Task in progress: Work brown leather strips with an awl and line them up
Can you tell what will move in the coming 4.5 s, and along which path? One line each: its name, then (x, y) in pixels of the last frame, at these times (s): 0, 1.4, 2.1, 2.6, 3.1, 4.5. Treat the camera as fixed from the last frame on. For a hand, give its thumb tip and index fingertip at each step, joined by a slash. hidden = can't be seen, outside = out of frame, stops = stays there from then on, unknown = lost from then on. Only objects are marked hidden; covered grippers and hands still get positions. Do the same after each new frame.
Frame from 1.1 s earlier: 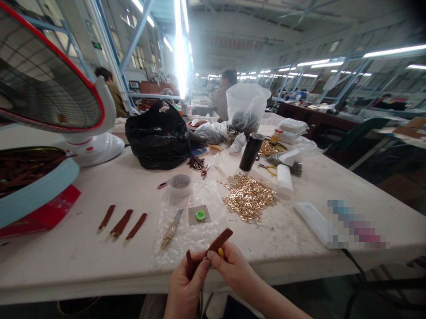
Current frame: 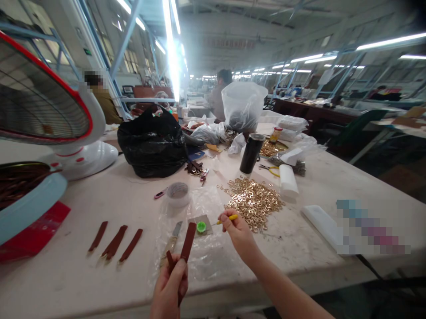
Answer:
yellow-handled awl: (230, 218) (217, 221) (219, 221) (237, 231) (224, 256) (221, 277)
brown leather strip: (188, 243) (185, 248) (184, 248) (192, 247) (198, 256) (111, 248)
brown leather strip: (170, 261) (165, 268) (164, 269) (172, 269) (172, 280) hidden
left hand: (184, 257)/(183, 263) (180, 263)/(178, 268) (181, 263)/(177, 268) (188, 264)/(187, 268) (192, 277)/(190, 279) (115, 257)/(109, 263)
right hand: (223, 215)/(222, 220) (211, 219)/(211, 226) (211, 219)/(210, 225) (233, 224)/(228, 230) (235, 240)/(230, 247) (211, 254)/(208, 270)

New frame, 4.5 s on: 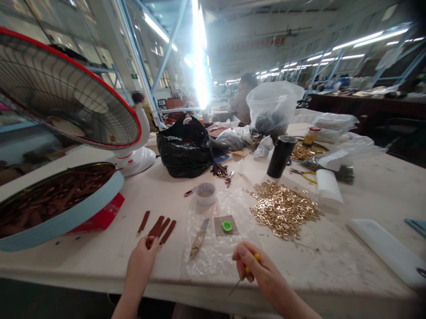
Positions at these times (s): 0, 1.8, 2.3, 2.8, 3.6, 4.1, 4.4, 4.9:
yellow-handled awl: (248, 269) (272, 230) (280, 237) (286, 244) (269, 288) (267, 275) (265, 273) (265, 281)
brown leather strip: hidden hidden hidden (218, 271) (218, 262) (220, 266) (217, 266) (220, 269)
small gold clasp: hidden hidden hidden (272, 235) (239, 266) (245, 277) (243, 269) (242, 276)
right hand: (240, 247)/(235, 262) (277, 229)/(273, 229) (285, 237)/(278, 236) (274, 239)/(274, 242) (249, 274)/(241, 269) (246, 277)/(250, 276) (244, 268)/(250, 274) (243, 277)/(250, 294)

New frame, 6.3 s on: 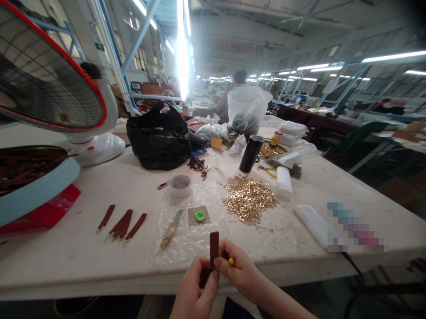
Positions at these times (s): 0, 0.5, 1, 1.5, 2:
yellow-handled awl: (231, 261) (227, 259) (226, 257) (224, 214) (219, 207)
brown leather strip: (214, 250) (215, 245) (214, 242) (189, 229) (184, 228)
left hand: (217, 270)/(219, 275) (213, 271)/(214, 280) (210, 257)/(211, 263) (191, 238)/(190, 244) (184, 238)/(184, 242)
right hand: (214, 261)/(220, 264) (211, 256)/(209, 264) (212, 247)/(209, 258) (233, 194)/(221, 207) (214, 199)/(210, 210)

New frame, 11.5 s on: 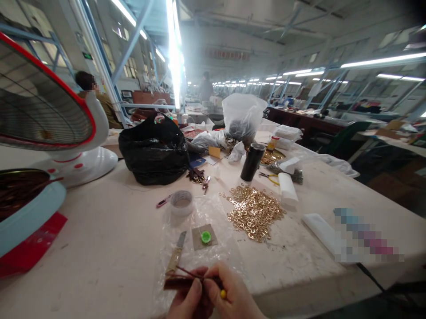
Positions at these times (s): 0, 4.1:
yellow-handled awl: (223, 293) (251, 290)
bunch of brown leather strips: (186, 281) (200, 279)
left hand: (196, 278)/(197, 272) (220, 273)/(214, 272)
right hand: (207, 282)/(206, 286) (231, 280)/(232, 289)

